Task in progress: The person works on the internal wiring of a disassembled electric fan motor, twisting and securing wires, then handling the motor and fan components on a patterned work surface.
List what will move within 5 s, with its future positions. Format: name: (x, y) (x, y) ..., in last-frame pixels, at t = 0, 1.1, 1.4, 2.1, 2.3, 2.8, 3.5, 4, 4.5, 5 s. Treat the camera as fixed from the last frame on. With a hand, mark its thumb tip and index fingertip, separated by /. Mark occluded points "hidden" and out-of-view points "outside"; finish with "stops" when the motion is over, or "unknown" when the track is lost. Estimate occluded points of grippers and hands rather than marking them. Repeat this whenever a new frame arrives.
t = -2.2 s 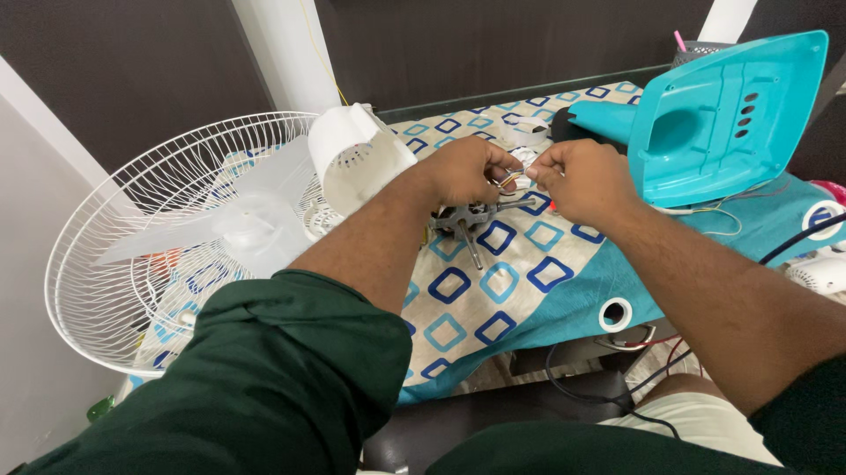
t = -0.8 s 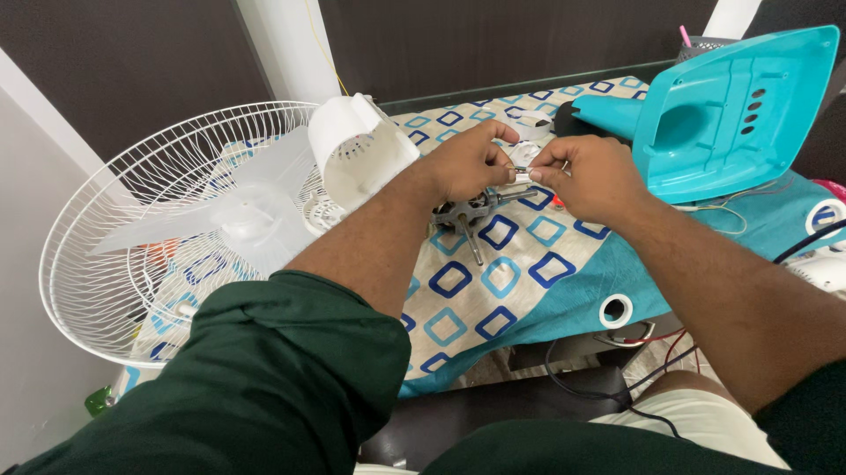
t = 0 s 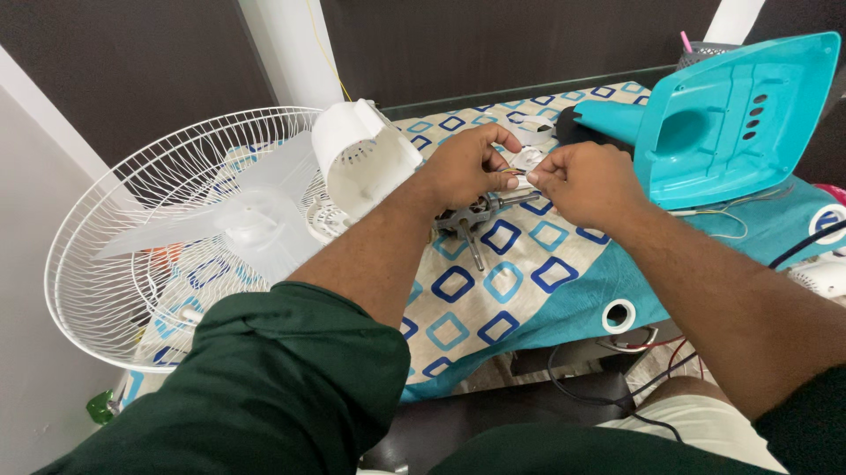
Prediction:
left hand: (517, 183)/(516, 155) (516, 177)/(514, 176) (513, 176)/(512, 177) (517, 174)/(512, 178) (515, 173)/(512, 178) (513, 173)/(512, 170) (511, 169)/(502, 170) (515, 165)/(512, 167) (513, 170)/(506, 179) (518, 169)/(514, 173)
right hand: (529, 181)/(541, 184) (531, 177)/(533, 177) (523, 177)/(530, 176) (531, 175)/(539, 171) (528, 171)/(534, 168) (525, 168)/(530, 166) (524, 164)/(530, 170) (531, 161)/(538, 164) (527, 168)/(529, 166) (533, 167)/(532, 172)

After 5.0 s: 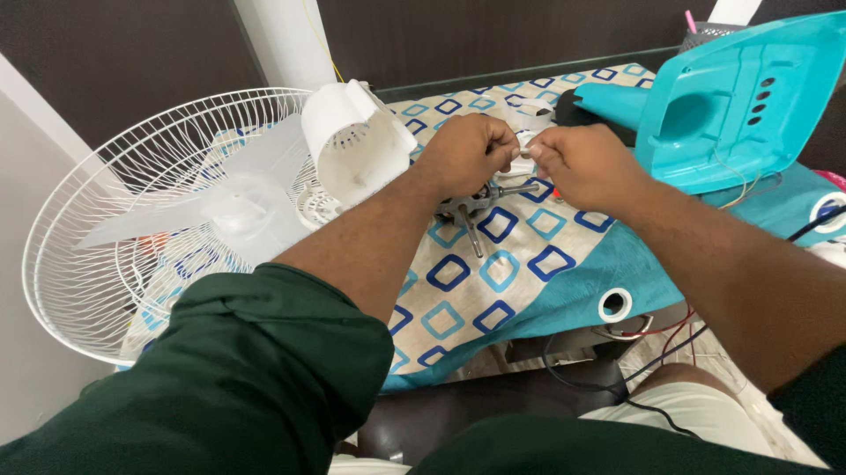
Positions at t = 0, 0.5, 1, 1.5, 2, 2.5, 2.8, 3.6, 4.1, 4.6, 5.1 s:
right hand: (532, 152)/(531, 158) (531, 153)/(536, 169) (524, 162)/(529, 182) (529, 159)/(540, 153) (527, 155)/(528, 159) (539, 165)/(546, 155) (541, 157)/(545, 159) (538, 150)/(544, 153) (540, 150)/(536, 149) (541, 156)/(538, 156) (538, 157)/(534, 157)

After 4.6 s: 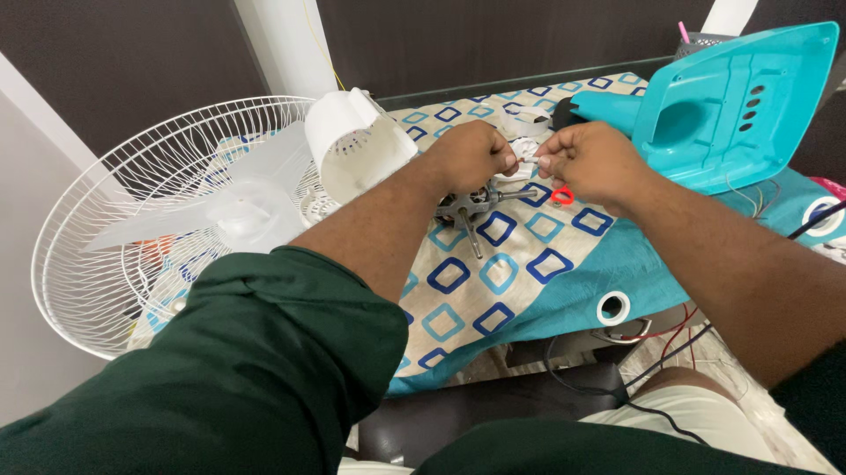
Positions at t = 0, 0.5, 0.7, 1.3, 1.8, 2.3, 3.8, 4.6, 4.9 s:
motor wires with white sleeve: (529, 160) (527, 161) (526, 162) (524, 165) (524, 166) (525, 168) (601, 210) (609, 274) (642, 287)
left hand: (514, 161)/(511, 172) (514, 163)/(510, 178) (512, 165)/(508, 179) (509, 174)/(504, 187) (512, 171)/(506, 180) (513, 172)/(505, 182) (551, 221)/(580, 195) (559, 212)/(577, 214) (558, 215)/(568, 206)
right hand: (541, 162)/(538, 161) (538, 163)/(534, 162) (533, 167)/(534, 161) (528, 167)/(530, 166) (530, 164)/(528, 179) (523, 166)/(530, 182) (591, 224)/(604, 201) (677, 326)/(663, 347) (764, 363)/(776, 397)

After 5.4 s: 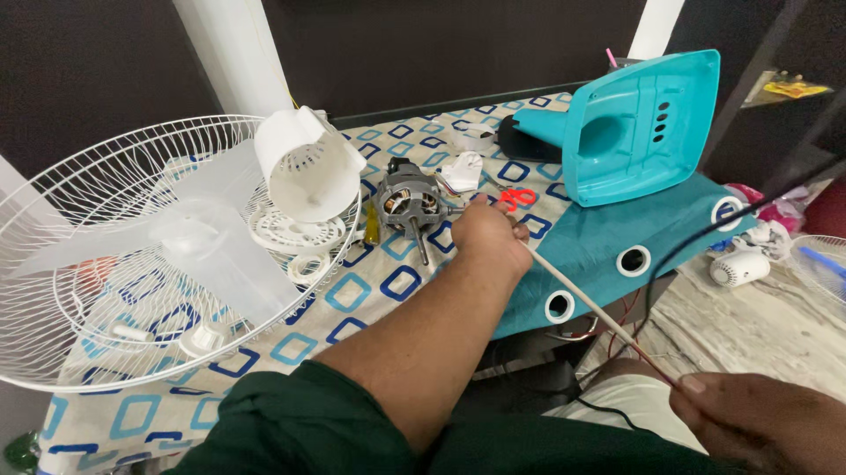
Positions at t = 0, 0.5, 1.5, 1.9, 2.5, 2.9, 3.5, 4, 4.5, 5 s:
motor wires with white sleeve: (575, 290) (575, 289) (574, 294) (576, 296) (569, 269) (565, 271) (570, 230) (572, 162) (525, 185) (512, 206)
left hand: (486, 210)/(483, 194) (483, 204)/(483, 186) (480, 199)/(478, 179) (473, 198)/(471, 178) (445, 191)/(470, 180) (472, 196)/(478, 189) (479, 186)/(505, 193) (587, 292)/(589, 313) (436, 280)/(458, 262) (422, 289)/(453, 276)
right hand: (688, 375)/(698, 419) (683, 372)/(713, 416) (687, 385)/(716, 432) (687, 387)/(715, 433) (693, 382)/(719, 428) (667, 367)/(677, 426) (643, 269)/(624, 297) (626, 171)/(602, 178) (574, 164)/(546, 173) (548, 202)/(524, 207)

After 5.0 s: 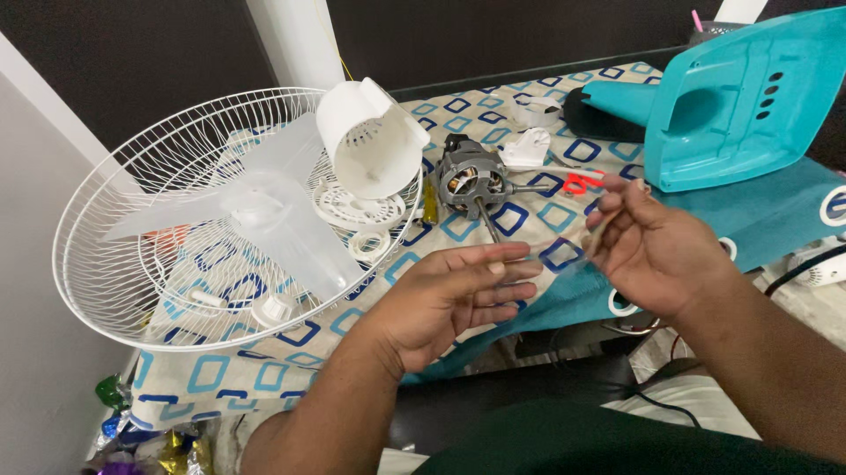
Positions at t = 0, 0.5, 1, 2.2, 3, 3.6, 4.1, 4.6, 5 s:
motor wires with white sleeve: (592, 182) (576, 246) (574, 197) (523, 200) (522, 238) (582, 221) (580, 210) (642, 167) (654, 163)
left hand: (496, 262)/(525, 252) (581, 253)/(628, 217) (569, 201)/(566, 221) (521, 212)/(535, 224) (520, 257)/(522, 288) (597, 242)/(613, 244) (610, 212)/(611, 210) (494, 218)/(459, 206) (492, 199)/(502, 218)
right hand: (635, 179)/(606, 184) (576, 256)/(563, 298) (681, 196)/(666, 229) (556, 144)/(528, 153) (616, 126)/(591, 139) (616, 232)/(568, 217) (584, 284)/(574, 265) (675, 159)/(662, 159) (634, 169)/(624, 167)

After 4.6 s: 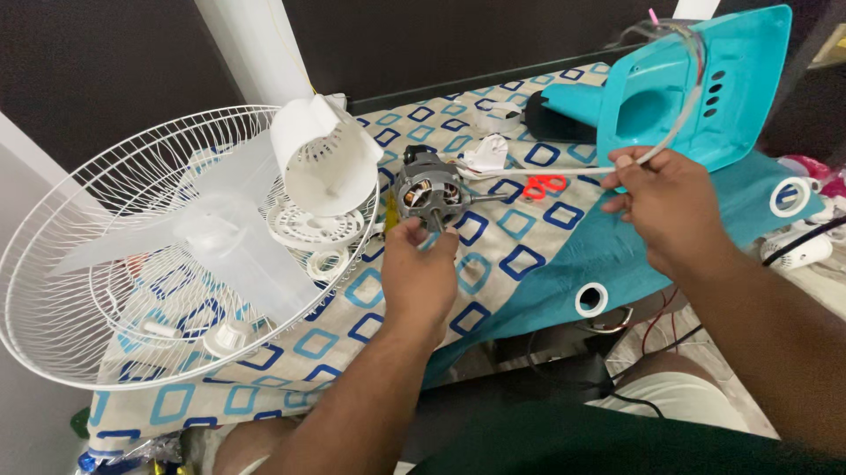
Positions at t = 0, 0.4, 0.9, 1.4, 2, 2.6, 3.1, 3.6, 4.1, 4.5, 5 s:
motor wires with white sleeve: (598, 170) (610, 165) (619, 207) stops
small white plastic bracket: (484, 156) (484, 156) (484, 156) (487, 154) (500, 147) (505, 159) (503, 168) stops
white plastic motor cover: (325, 156) (325, 156) (325, 156) (325, 156) (325, 156) (325, 156) (325, 156) (325, 156) (328, 157) (326, 154) (233, 116)
left hand: (452, 231)/(420, 221) (451, 212)/(463, 230) (454, 226)/(463, 238) (442, 225)/(456, 234) (438, 225)/(453, 235) (433, 219)/(451, 231) (431, 226)/(449, 233) (447, 260)/(460, 278) (314, 171)/(267, 162) (279, 187)/(279, 195) (232, 191)/(250, 178)
right hand: (621, 164)/(611, 164) (587, 173)/(579, 172) (510, 213)/(517, 211) (489, 169)/(510, 126) (500, 173)/(502, 146) (503, 178)/(510, 169) (493, 227)/(498, 224) (508, 200)/(507, 205) (501, 201)/(500, 203) (498, 204)/(497, 210) (503, 201)/(501, 205)

